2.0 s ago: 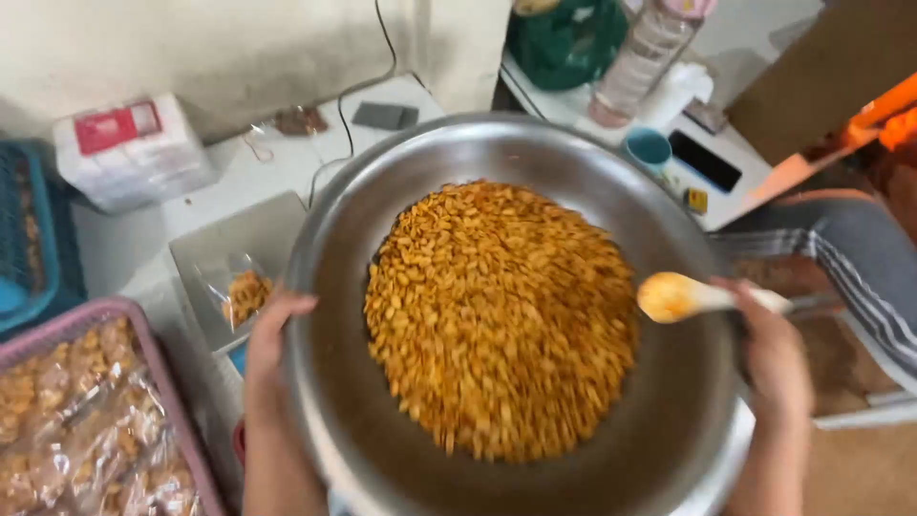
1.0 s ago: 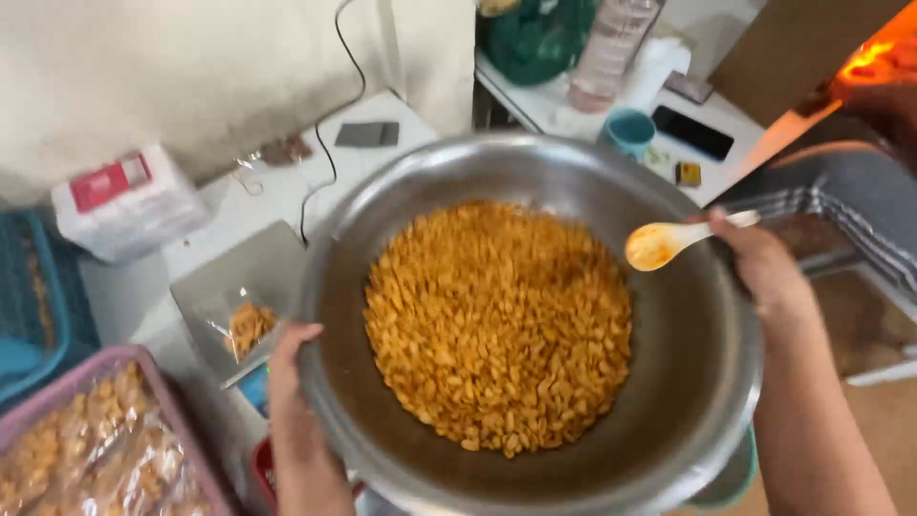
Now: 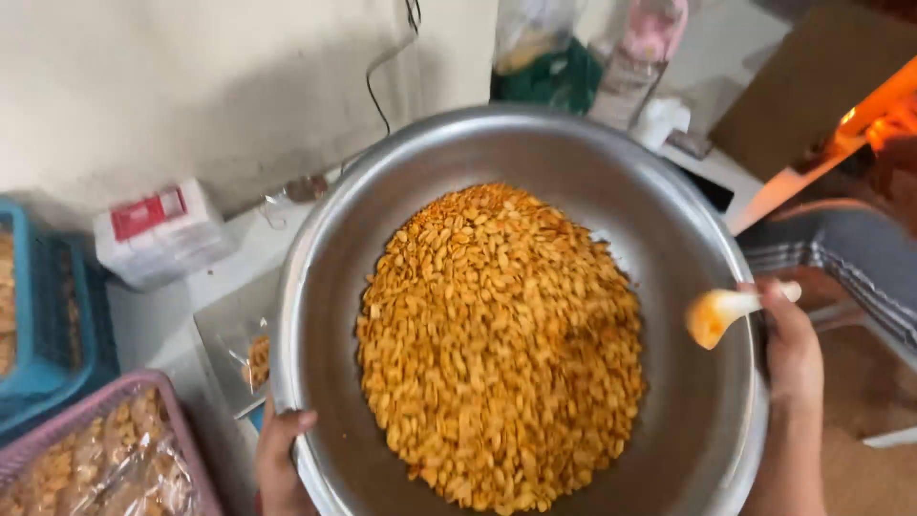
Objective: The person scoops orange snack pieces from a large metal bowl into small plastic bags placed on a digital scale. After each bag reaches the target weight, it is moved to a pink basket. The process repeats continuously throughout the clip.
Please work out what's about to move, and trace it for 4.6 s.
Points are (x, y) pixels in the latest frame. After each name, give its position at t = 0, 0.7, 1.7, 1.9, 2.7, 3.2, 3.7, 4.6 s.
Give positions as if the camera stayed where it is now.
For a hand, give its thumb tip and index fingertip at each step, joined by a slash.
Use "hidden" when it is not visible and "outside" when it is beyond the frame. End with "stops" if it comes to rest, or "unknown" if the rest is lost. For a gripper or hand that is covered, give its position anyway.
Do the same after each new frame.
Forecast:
large metal bowl of orange snacks: (519, 337) (512, 353) (509, 356) (495, 336) (499, 358) (500, 354) (506, 361) (513, 364)
white plastic spoon: (735, 307) (664, 308) (703, 346) (654, 309) (656, 325) (644, 318) (654, 332) (576, 395)
left hand: (307, 415)/(307, 366) (344, 360)/(350, 339) (316, 419)/(316, 383) (314, 389)/(317, 358) (326, 409)/(321, 378) (346, 399)/(353, 376) (349, 438)/(351, 421) (344, 468)/(324, 437)
right hand: (765, 289)/(740, 287) (687, 287)/(663, 292) (724, 325)/(707, 319) (666, 296)/(661, 288) (684, 308)/(672, 308) (672, 305)/(655, 304) (693, 333)/(672, 335) (591, 409)/(574, 398)

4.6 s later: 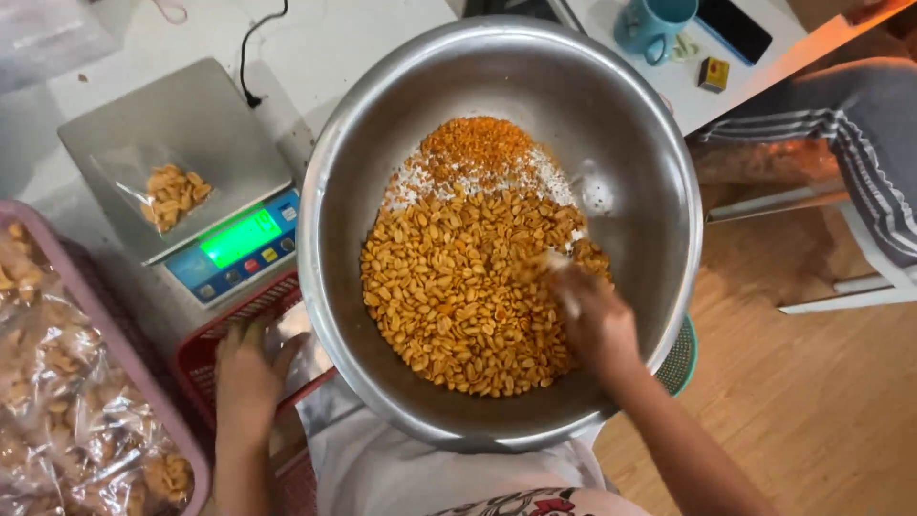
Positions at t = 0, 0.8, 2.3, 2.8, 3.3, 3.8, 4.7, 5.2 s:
white plastic spoon: (559, 275) (603, 266) (666, 247) (658, 232) (621, 250) (637, 239) (528, 276) (466, 315)
small clear snack bag: (165, 193) (165, 193) (140, 197) outside outside hidden hidden hidden
small clear snack bag: (291, 333) (177, 358) (193, 183) (165, 180) stops
small clear snack bag: hidden hidden hidden hidden hidden hidden (422, 357) (426, 321)
left hand: (298, 339)/(273, 307) (206, 364)/(190, 371) (168, 180)/(183, 168) outside outside (211, 304)/(197, 290) (403, 351)/(422, 349) (448, 326)/(440, 262)
right hand: (572, 290)/(556, 278) (617, 276)/(626, 280) (720, 270)/(708, 232) (701, 248)/(686, 221) (636, 250)/(634, 234) (641, 259)/(641, 233) (542, 263)/(532, 259) (506, 350)/(488, 326)

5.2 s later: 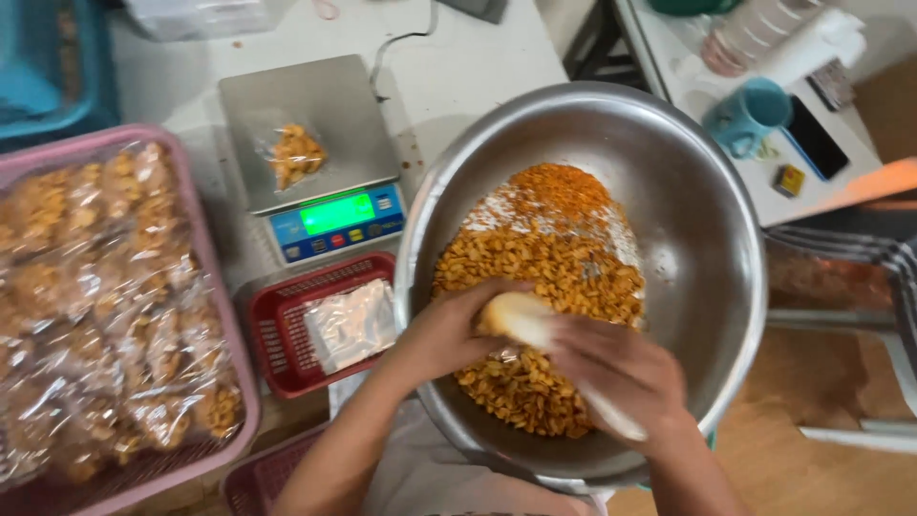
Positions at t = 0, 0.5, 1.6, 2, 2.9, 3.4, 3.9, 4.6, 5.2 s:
white plastic spoon: (552, 341) (733, 329) (606, 349) (583, 329) (691, 298) (599, 300) (633, 331) (689, 318) (630, 268)
small clear snack bag: (292, 151) (270, 145) hidden hidden hidden hidden hidden hidden hidden
small clear snack bag: (502, 337) (297, 144) (287, 154) (287, 154) (287, 154) (250, 83) (489, 366) (309, 149) (310, 150)
small clear snack bag: hidden hidden (349, 299) (318, 303) (476, 258) (311, 155) (311, 155) (278, 147) (78, 198)
left hand: (522, 347)/(528, 287) (269, 119)/(267, 118) (339, 301)/(330, 295) (346, 310)/(337, 292) (428, 240)/(435, 235) (222, 75)/(163, 64) (499, 392)/(512, 311) (287, 123)/(278, 124) (122, 212)/(107, 204)
right hand: (585, 383)/(569, 357) (755, 354)/(766, 322) (605, 343)/(602, 335) (598, 319)/(589, 317) (708, 333)/(718, 311) (607, 311)/(605, 293) (649, 325)/(641, 314) (713, 317)/(712, 303) (639, 271)/(645, 256)

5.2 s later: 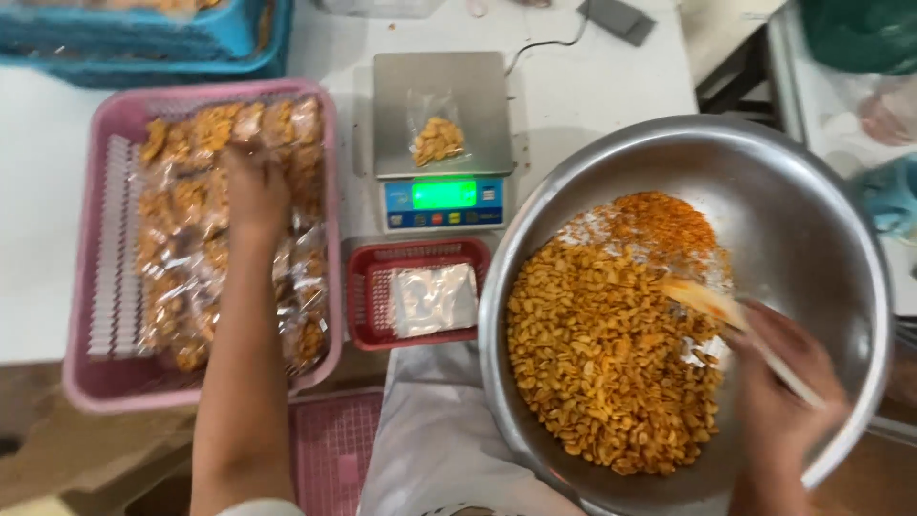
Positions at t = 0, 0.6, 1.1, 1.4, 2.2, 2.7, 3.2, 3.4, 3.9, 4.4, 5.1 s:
white plastic spoon: (731, 322) (684, 393) (680, 351) (697, 356) (808, 390) (813, 394) (803, 373) (666, 321) (670, 390) (655, 363) (643, 344)
small clear snack bag: (436, 133) (436, 133) (436, 133) (436, 133) (436, 133) (410, 134) (175, 156) (263, 169) hidden hidden hidden
small clear snack bag: hidden (430, 283) (524, 349) (569, 378) (458, 128) (438, 143) (424, 160) stops
small clear snack bag: hidden hidden hidden hidden hidden hidden hidden hidden (443, 286) (560, 375) (551, 349)
left hand: (275, 159)/(265, 150) (420, 278)/(413, 269) (514, 337)/(525, 344) (580, 377)/(586, 366) (459, 116)/(475, 111) (410, 107)/(409, 111) (199, 149)/(179, 145) (288, 171)/(263, 152) (428, 280)/(417, 270) (528, 361)/(536, 363) (558, 375)/(564, 333)
right hand: (740, 328)/(752, 314) (678, 391)/(674, 382) (689, 349)/(678, 346) (709, 353)/(702, 341) (827, 420)/(837, 388) (831, 427)/(845, 398) (808, 382)/(805, 368) (678, 342)/(674, 322) (668, 388)/(665, 379) (671, 356)/(665, 350) (661, 336)/(658, 340)

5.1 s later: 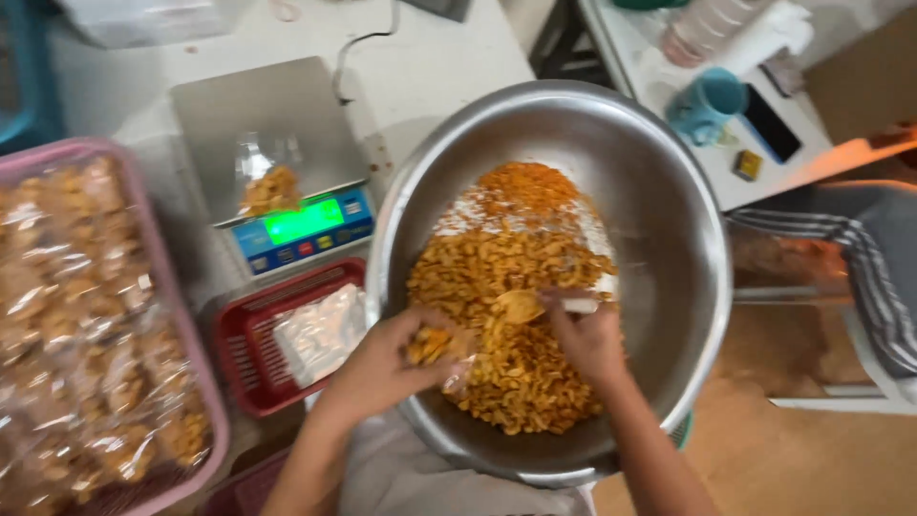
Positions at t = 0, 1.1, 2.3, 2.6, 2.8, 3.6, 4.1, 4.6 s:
white plastic spoon: (542, 304) (538, 281) (578, 307) (529, 298) (542, 302) (635, 315) (664, 291) (657, 323)
small clear snack bag: (268, 182) (157, 108) (269, 157) (265, 158) (260, 158) (247, 159) outside hidden
small clear snack bag: (437, 351) (262, 157) (224, 121) (233, 136) (346, 272) (274, 161) (266, 167) (266, 167)
left hand: (464, 367)/(460, 323) (126, 100)/(70, 99) (218, 108)/(205, 119) (187, 138)/(180, 166) (343, 274)/(344, 256) (255, 146)/(262, 138) outside (326, 323)/(312, 292)
right hand: (554, 291)/(554, 295) (538, 292)/(536, 267) (589, 308)/(587, 300) (539, 299)/(536, 283) (551, 299)/(546, 293) (649, 318)/(648, 298) (689, 316)/(678, 281) (653, 341)/(668, 322)

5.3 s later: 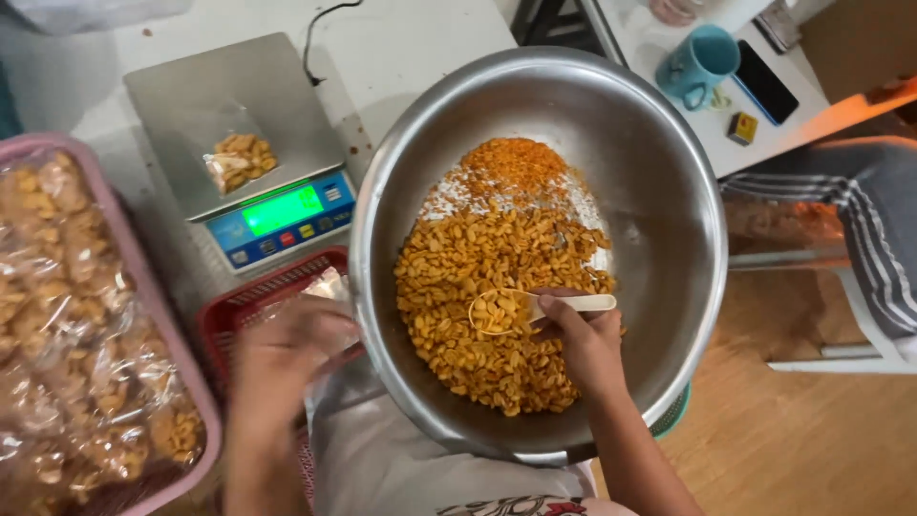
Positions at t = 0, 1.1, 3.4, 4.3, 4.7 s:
white plastic spoon: (533, 308) (589, 293) (552, 279) (581, 318) (571, 310)
small clear snack bag: (236, 155) (207, 129) hidden hidden hidden
small clear snack bag: (327, 308) (246, 157) (252, 164) stops
small clear snack bag: hidden hidden hidden (262, 307) (467, 369)
left hand: (329, 323)/(340, 318) (192, 120)/(170, 132) unknown
right hand: (548, 301)/(538, 298) (604, 300)/(607, 285) (560, 270)/(556, 260) (590, 313)/(581, 310) (578, 302)/(567, 298)

